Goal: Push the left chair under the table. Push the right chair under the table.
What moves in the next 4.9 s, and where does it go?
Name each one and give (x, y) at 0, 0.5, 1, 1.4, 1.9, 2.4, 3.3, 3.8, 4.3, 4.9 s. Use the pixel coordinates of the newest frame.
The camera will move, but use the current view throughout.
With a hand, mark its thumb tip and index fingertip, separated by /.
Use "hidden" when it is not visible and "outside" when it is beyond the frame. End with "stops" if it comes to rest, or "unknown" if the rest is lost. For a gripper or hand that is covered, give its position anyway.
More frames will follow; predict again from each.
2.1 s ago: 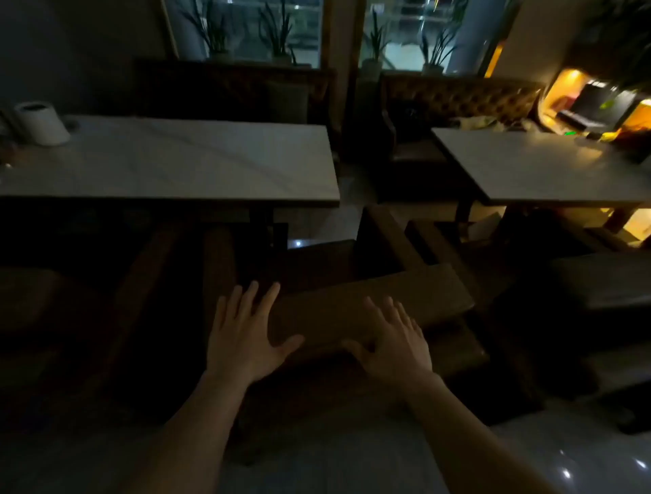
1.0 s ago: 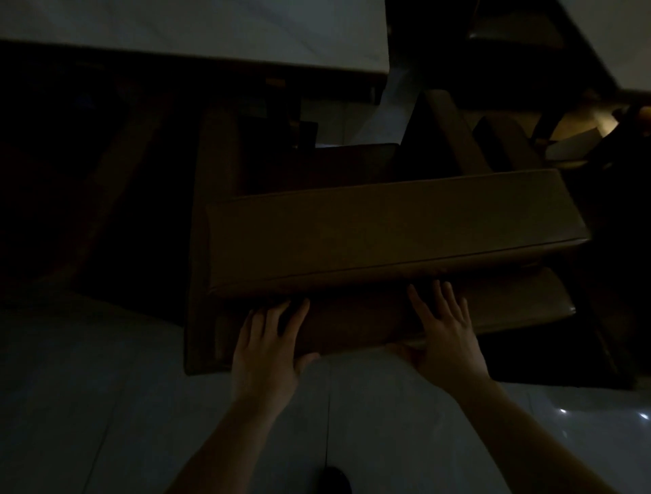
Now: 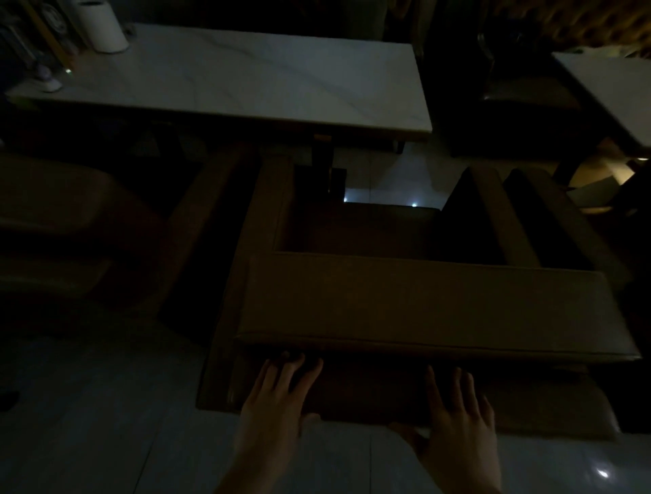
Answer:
brown leather armchair: (412, 300) (399, 288) (419, 267) (427, 259) (390, 255) stops
brown leather armchair: (585, 229) (585, 229) (585, 229) (585, 229) (585, 229) (585, 229) (585, 229) (585, 229) outside outside
left hand: (320, 428)/(318, 366) (293, 391)/(300, 331) (326, 347)/(325, 296) (347, 337)/(342, 288) (385, 339)/(368, 289) outside outside outside outside outside
right hand: (387, 417)/(428, 359) (359, 369)/(400, 348) (386, 324)/(418, 294) (411, 308)/(435, 274) (457, 356)/(467, 306) outside outside outside outside outside

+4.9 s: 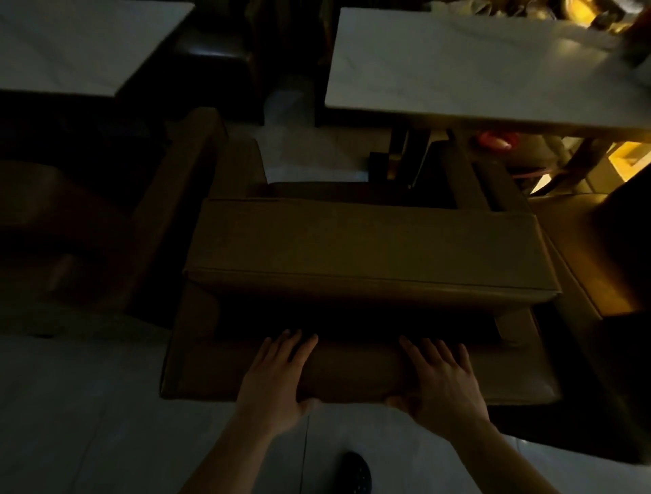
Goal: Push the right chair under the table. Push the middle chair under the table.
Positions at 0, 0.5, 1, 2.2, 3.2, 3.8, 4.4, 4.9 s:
brown leather armchair: (366, 265) (364, 280) (372, 247) (334, 244) stops
brown leather armchair: (605, 295) (605, 295) (605, 295) (605, 295) (605, 295) (605, 295) outside outside
left hand: (327, 393)/(316, 326) (306, 414)/(302, 340) (306, 339)/(305, 282) outside/(584, 369) outside outside outside outside
right hand: (384, 395)/(403, 330) (365, 413)/(389, 341) (363, 341)/(385, 286) outside outside outside outside outside

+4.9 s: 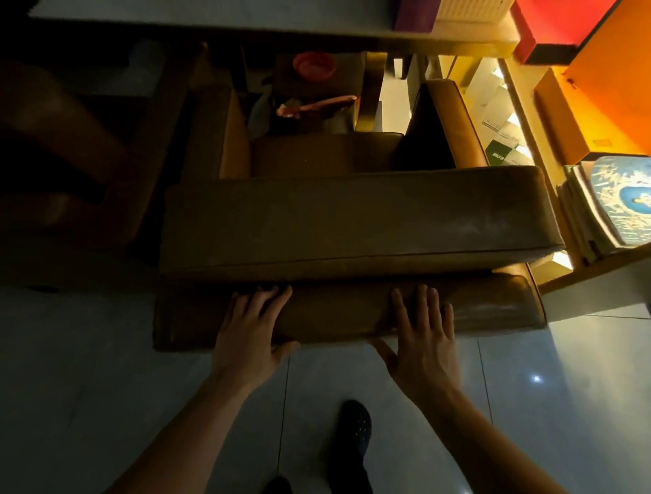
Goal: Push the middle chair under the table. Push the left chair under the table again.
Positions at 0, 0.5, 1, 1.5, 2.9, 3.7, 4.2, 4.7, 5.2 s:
brown leather armchair: (76, 168) (76, 168) (76, 168) (76, 168) (76, 168) (76, 168) (76, 168) (76, 168) (111, 176)
brown leather armchair: (351, 224) (363, 260) (364, 208) (360, 174) (358, 185) (382, 183) stops
left hand: (300, 344)/(287, 288) (267, 401)/(259, 338) (280, 305)/(272, 255) (288, 239)/(281, 195) (287, 238)/(277, 190) (187, 202)/(176, 157) outside outside outside
right hand: (370, 337)/(401, 291) (352, 390)/(387, 347) (355, 297)/(385, 258) (356, 237)/(382, 204) (357, 235)/(380, 199) (262, 214)/(283, 178) outside/(23, 179) outside outside

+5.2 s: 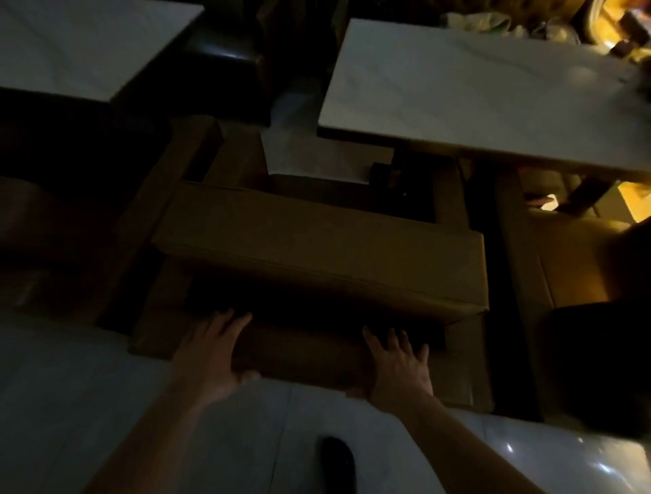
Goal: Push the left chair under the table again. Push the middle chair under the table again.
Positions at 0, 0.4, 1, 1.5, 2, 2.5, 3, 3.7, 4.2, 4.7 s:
brown leather armchair: (71, 239) (71, 239) (71, 239) (71, 239) (71, 239) (71, 239) (71, 239) outside outside outside
brown leather armchair: (315, 260) (329, 246) (332, 257) (334, 247) (342, 259) (392, 253) stops
left hand: (262, 365)/(248, 305) (248, 371)/(246, 314) (245, 371)/(253, 309) (249, 360)/(255, 300) (219, 361)/(223, 307) (21, 355)/(47, 292) outside outside outside outside
right hand: (345, 387)/(367, 321) (342, 393)/(368, 335) (340, 395)/(363, 335) (342, 383)/(366, 322) (295, 372)/(326, 324) (132, 351)/(168, 293) outside outside outside outside

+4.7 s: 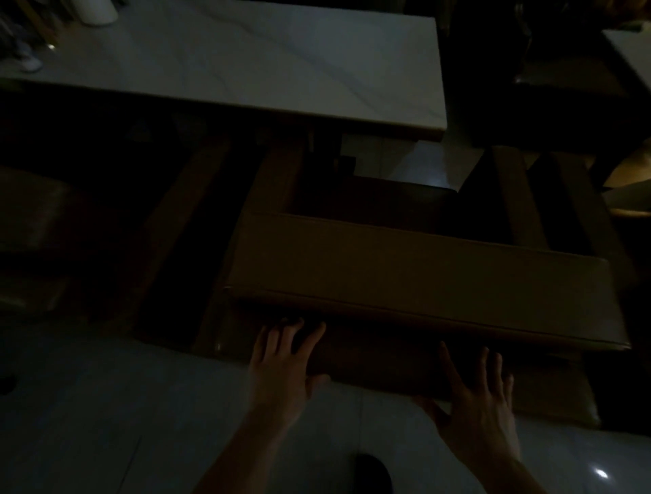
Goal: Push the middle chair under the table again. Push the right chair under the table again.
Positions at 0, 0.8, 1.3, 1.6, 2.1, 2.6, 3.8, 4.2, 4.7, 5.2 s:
brown leather armchair: (412, 280) (413, 279) (397, 277) (411, 281) (411, 275) (411, 285) (403, 279) (559, 304) stops
left hand: (329, 379)/(319, 325) (319, 380)/(302, 323) (316, 377)/(299, 326) (307, 370)/(288, 320) (303, 350)/(285, 302) (291, 377)/(272, 328) (283, 353)/(270, 301) (309, 418)/(297, 354) outside/(366, 424) outside
right hand: (416, 390)/(444, 346) (413, 394)/(436, 349) (406, 407)/(430, 350) (362, 394)/(378, 349) (353, 364)/(370, 320) (351, 382)/(363, 345) (347, 374)/(359, 329) (355, 440)/(366, 379) outside/(492, 475) unknown

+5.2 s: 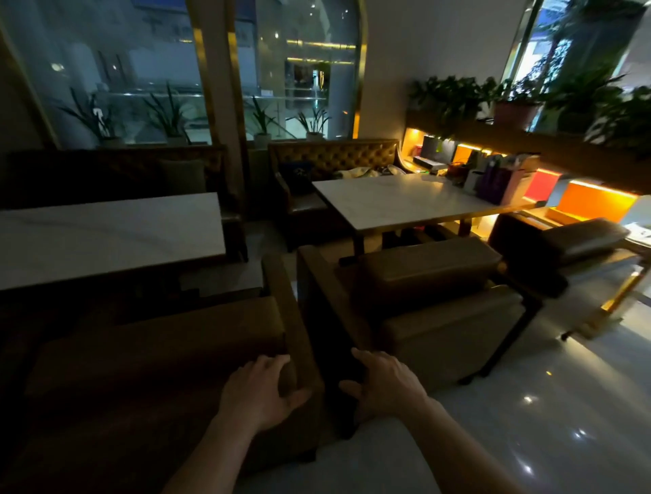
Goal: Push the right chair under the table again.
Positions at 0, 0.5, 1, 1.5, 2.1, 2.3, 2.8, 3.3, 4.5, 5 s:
brown leather armchair: (417, 300) (417, 300) (417, 300) (421, 281) (418, 284) (415, 286) (423, 310) (423, 313) (421, 295) (421, 297)
left hand: (313, 388)/(291, 352) (454, 368)/(422, 336) (462, 321)/(435, 305) (445, 315)/(420, 295) (440, 326)/(419, 301) (438, 330)/(418, 305) (439, 357)/(414, 329) (434, 359)/(411, 326) (429, 341)/(409, 313) (428, 342)/(408, 314)
right hand: (337, 381)/(352, 346) (487, 362)/(483, 341) (494, 315)/(494, 309) (464, 309)/(457, 290) (461, 319)/(451, 292) (461, 323)/(451, 297) (463, 351)/(450, 321) (460, 351)/(445, 320) (454, 331)/(440, 303) (454, 332)/(439, 304)

